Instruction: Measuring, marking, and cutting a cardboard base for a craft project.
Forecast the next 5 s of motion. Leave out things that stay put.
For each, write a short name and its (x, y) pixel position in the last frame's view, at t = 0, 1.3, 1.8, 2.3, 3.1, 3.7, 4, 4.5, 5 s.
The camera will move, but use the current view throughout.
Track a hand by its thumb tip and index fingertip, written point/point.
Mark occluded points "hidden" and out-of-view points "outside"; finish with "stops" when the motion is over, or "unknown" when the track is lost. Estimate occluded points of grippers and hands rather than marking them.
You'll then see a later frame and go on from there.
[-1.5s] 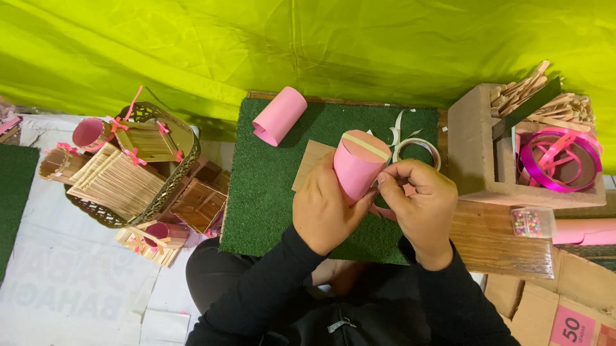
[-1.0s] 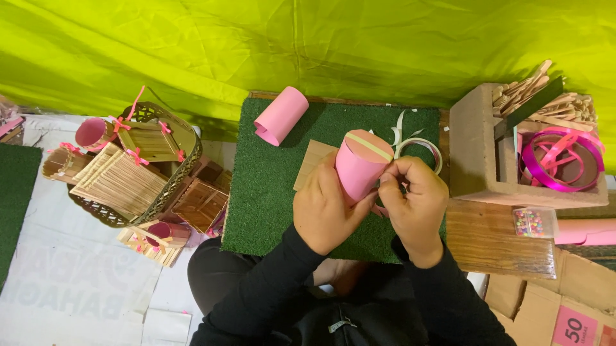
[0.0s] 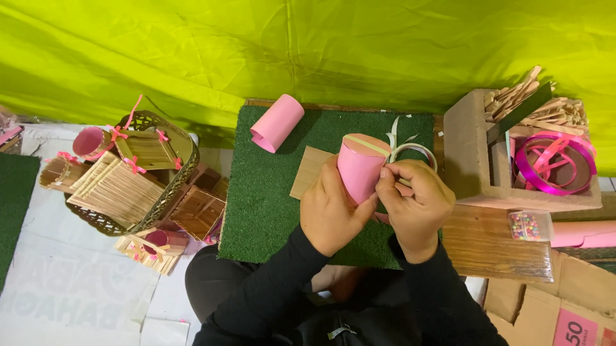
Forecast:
pink paper cylinder with closed end: (362, 166) (367, 165) (364, 163) (363, 163) (369, 166) (348, 188) (345, 215) (285, 149) (333, 107)
strip of tape backing: (368, 145) (377, 149) (374, 149) (374, 149) (378, 152) (385, 175) (371, 138) (375, 132) (378, 132)
left hand: (376, 196)/(341, 159) (375, 199)/(348, 154) (369, 188)/(340, 152) (366, 190)/(338, 150) (369, 188)/(343, 149) (348, 212)/(342, 165) (345, 237)/(350, 188) (307, 168)/(278, 128) (349, 129)/(320, 95)
right hand: (387, 162)/(389, 166) (398, 169)/(396, 181) (390, 170)/(392, 181) (394, 171)/(397, 183) (391, 172)/(396, 186) (405, 161)/(411, 181) (387, 116)/(402, 129) (388, 141)/(387, 122) (434, 171)/(435, 162)

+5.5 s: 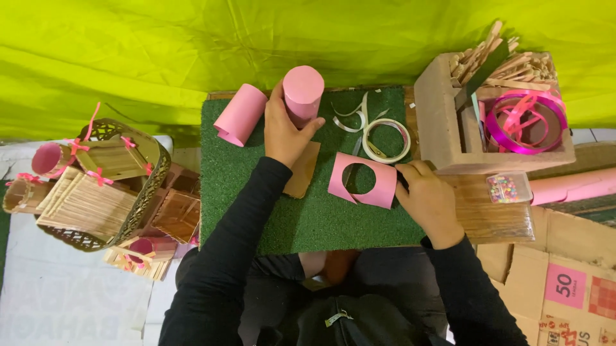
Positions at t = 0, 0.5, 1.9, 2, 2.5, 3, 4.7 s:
brown cardboard piece: (302, 171) (298, 164) (319, 173) (324, 176) (325, 185) (307, 184) (289, 186)
scissors with black and green handles: (400, 177) (396, 173) (385, 173) (376, 165) (370, 196) (366, 200) hidden
left hand: (322, 121)/(281, 81) (300, 180)/(278, 157) (318, 210)/(298, 162) (320, 212)/(306, 165) (270, 171)/(278, 157) (309, 200)/(297, 167) (310, 214)/(296, 164)
right hand: (397, 181)/(397, 167) (395, 184)/(403, 165) (349, 189)/(374, 152) (336, 181)/(365, 150) (358, 216)/(364, 185) (344, 207)/(354, 185) unknown

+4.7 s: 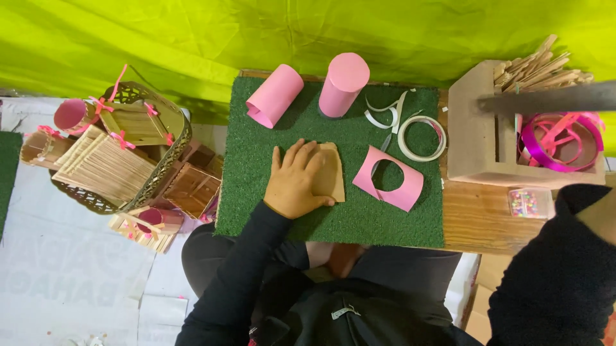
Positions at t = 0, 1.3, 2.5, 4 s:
pink paper cylinder with closed end: (344, 85) (341, 85) (318, 172) (377, 86)
scissors with black and green handles: hidden (372, 95) (363, 174) (408, 94)
metal ruler: hidden (270, 181) (266, 181) (325, 181)
left hand: (330, 206)/(323, 155) (263, 180)/(251, 162) (261, 182)/(267, 173) (325, 181)/(319, 157)

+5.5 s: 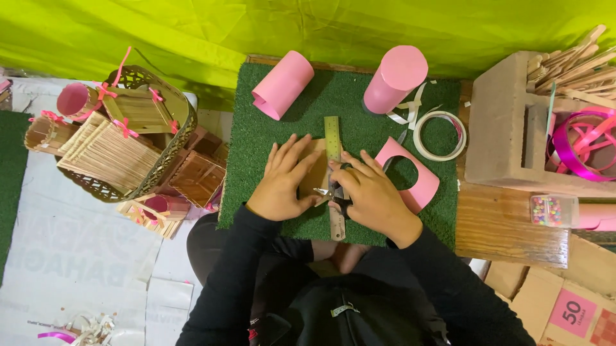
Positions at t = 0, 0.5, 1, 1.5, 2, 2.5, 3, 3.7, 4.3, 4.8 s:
scissors with black and green handles: (334, 197) (366, 231) (355, 242) (337, 238) (343, 241) (351, 251) (446, 212) (456, 224) (454, 215) (454, 215)
left hand: (317, 203)/(320, 151) (326, 198)/(330, 157) (327, 199)/(334, 157) (326, 199)/(334, 162) (328, 200)/(337, 163) (339, 200)/(339, 163) stops
right hand: (331, 204)/(333, 180) (345, 236)/(361, 226) (324, 250)/(351, 226) (338, 246)/(339, 219) (337, 244)/(341, 222) (337, 251)/(347, 232) (444, 233)/(456, 187) (471, 259)/(467, 189) (389, 136)/(400, 134) (416, 124)/(408, 120)

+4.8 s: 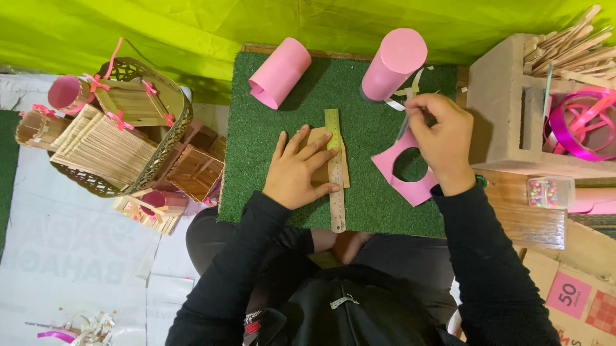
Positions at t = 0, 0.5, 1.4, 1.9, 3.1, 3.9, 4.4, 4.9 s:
blue ballpoint pen: (402, 133) (451, 181) (347, 199) (346, 202) (372, 140) (359, 154) (371, 153) (366, 142)
left hand: (338, 190)/(334, 151) (337, 192)/(320, 126) (240, 164)/(209, 150) (322, 185)/(317, 152) (337, 191)/(333, 157) stops
right hand: (414, 110)/(406, 105) (404, 127)/(420, 126) (331, 184)/(341, 173) (332, 185)/(339, 173) (352, 132)/(353, 126) (345, 143)/(345, 145) (352, 146)/(350, 144) (352, 139)/(348, 138)

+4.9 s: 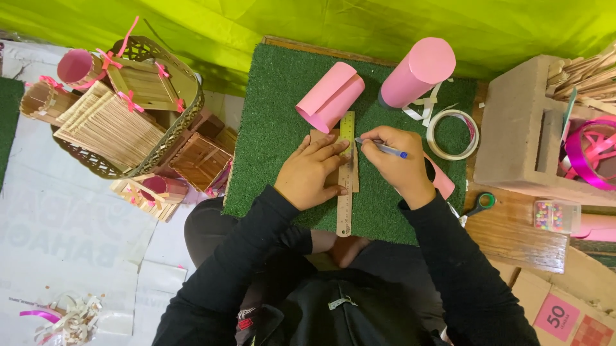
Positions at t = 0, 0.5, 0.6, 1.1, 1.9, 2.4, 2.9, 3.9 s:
metal ruler: (346, 174) (346, 174) (346, 175) (345, 174) (346, 174) (345, 174) (346, 176) (369, 156)
blue ballpoint pen: (382, 148) (384, 148) (384, 151) (379, 206) (384, 170) (376, 116) (373, 147) (381, 154)
left hand: (345, 194)/(347, 159) (346, 195)/(345, 161) (346, 195)/(345, 161) (345, 194)/(345, 161) (345, 194)/(345, 161) (345, 195)/(345, 161) (344, 193)/(346, 157) (325, 159)/(307, 129)
right hand: (369, 144)/(365, 142) (368, 144)/(364, 142) (368, 146)/(364, 146) (361, 190)/(360, 193) (366, 179)/(367, 178) (364, 124)/(364, 126) (370, 139)/(367, 133) (372, 205)/(376, 189)

